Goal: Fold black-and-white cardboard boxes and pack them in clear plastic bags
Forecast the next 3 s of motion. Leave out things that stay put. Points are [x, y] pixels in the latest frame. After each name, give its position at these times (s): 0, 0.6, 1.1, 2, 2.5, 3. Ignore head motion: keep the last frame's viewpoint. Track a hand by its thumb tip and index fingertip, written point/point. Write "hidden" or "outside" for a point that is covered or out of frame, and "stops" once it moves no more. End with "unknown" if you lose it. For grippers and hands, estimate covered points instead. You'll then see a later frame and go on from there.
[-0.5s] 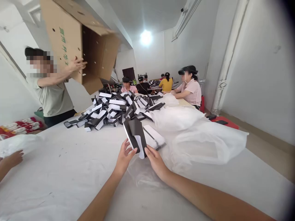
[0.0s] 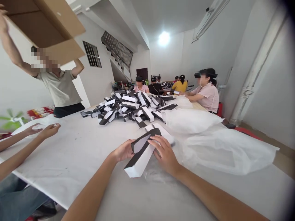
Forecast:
black-and-white cardboard box: [140, 160] [147, 136] [142, 152] [145, 132] [142, 136] [142, 137]
black-and-white cardboard box: [144, 141] [134, 127] [135, 147] [138, 135] [135, 141] [136, 143]
left hand: [136, 140]/[143, 142] [130, 136]/[136, 131] [131, 147]/[138, 146] [145, 150]/[146, 138] [135, 138]/[139, 135] [135, 138]/[138, 134]
right hand: [155, 148]/[147, 141] [153, 150]/[154, 137] [160, 149]/[149, 142] [149, 152]/[148, 138] [148, 155]/[147, 139] [147, 152]/[147, 139]

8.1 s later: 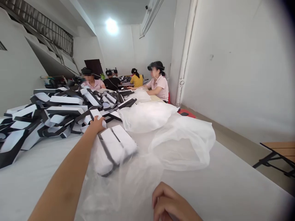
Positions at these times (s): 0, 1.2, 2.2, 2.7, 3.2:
black-and-white cardboard box: [97, 117] [134, 186] [149, 171] [139, 193] [148, 195]
black-and-white cardboard box: hidden [93, 169] outside outside outside
left hand: [107, 128]/[105, 122] [113, 219]/[112, 167] [127, 217]/outside outside [114, 210]/outside

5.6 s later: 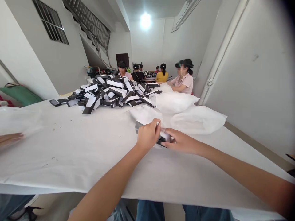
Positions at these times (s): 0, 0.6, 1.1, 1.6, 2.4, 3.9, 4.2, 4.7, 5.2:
black-and-white cardboard box: [161, 136] [146, 127] [135, 120] stops
clear plastic bag of boxes: [145, 118] [145, 120] [146, 121] [152, 118] stops
left hand: [158, 125]/[159, 123] [165, 131]/[167, 130] [168, 134]/[172, 131] [160, 120]/[169, 115] [159, 119]/[169, 115] [171, 125]/[178, 120] [170, 126]/[174, 121] [164, 121]/[176, 118] [169, 125]/[182, 122]

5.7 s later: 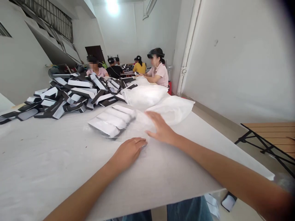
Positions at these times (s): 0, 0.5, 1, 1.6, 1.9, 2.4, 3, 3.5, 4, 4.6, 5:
black-and-white cardboard box: [103, 127] [98, 136] [91, 137] [83, 141] stops
clear plastic bag of boxes: [118, 125] [120, 137] [118, 137] [118, 128] [117, 129] [116, 135] [117, 136] [116, 135] [115, 133] [113, 135] [116, 134]
left hand: [142, 149]/[149, 145] [104, 168]/[120, 156] [106, 151]/[113, 150] [109, 155]/[113, 145] [81, 175]/[100, 159] [115, 169]/[120, 148] [81, 178]/[84, 152] [86, 169]/[99, 164] [85, 157]/[89, 165] [102, 175]/[106, 156] [95, 168]/[103, 160]
right hand: [147, 132]/[142, 116] [141, 156]/[129, 157] [134, 140]/[129, 143] [132, 150]/[123, 138] [157, 145]/[142, 145] [136, 158]/[126, 146] [156, 145]/[142, 136] [159, 153]/[143, 139] [141, 134]/[142, 139] [138, 153]/[125, 144] [141, 145]/[133, 144]

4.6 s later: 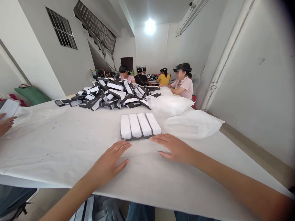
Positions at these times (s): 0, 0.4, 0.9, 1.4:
left hand: [127, 159]/[131, 145] [122, 153]/[127, 149] [115, 146]/[114, 147] [136, 158]/[140, 146]
right hand: [159, 151]/[149, 140] [161, 146]/[154, 144] [163, 140]/[156, 136] [144, 154]/[138, 144]

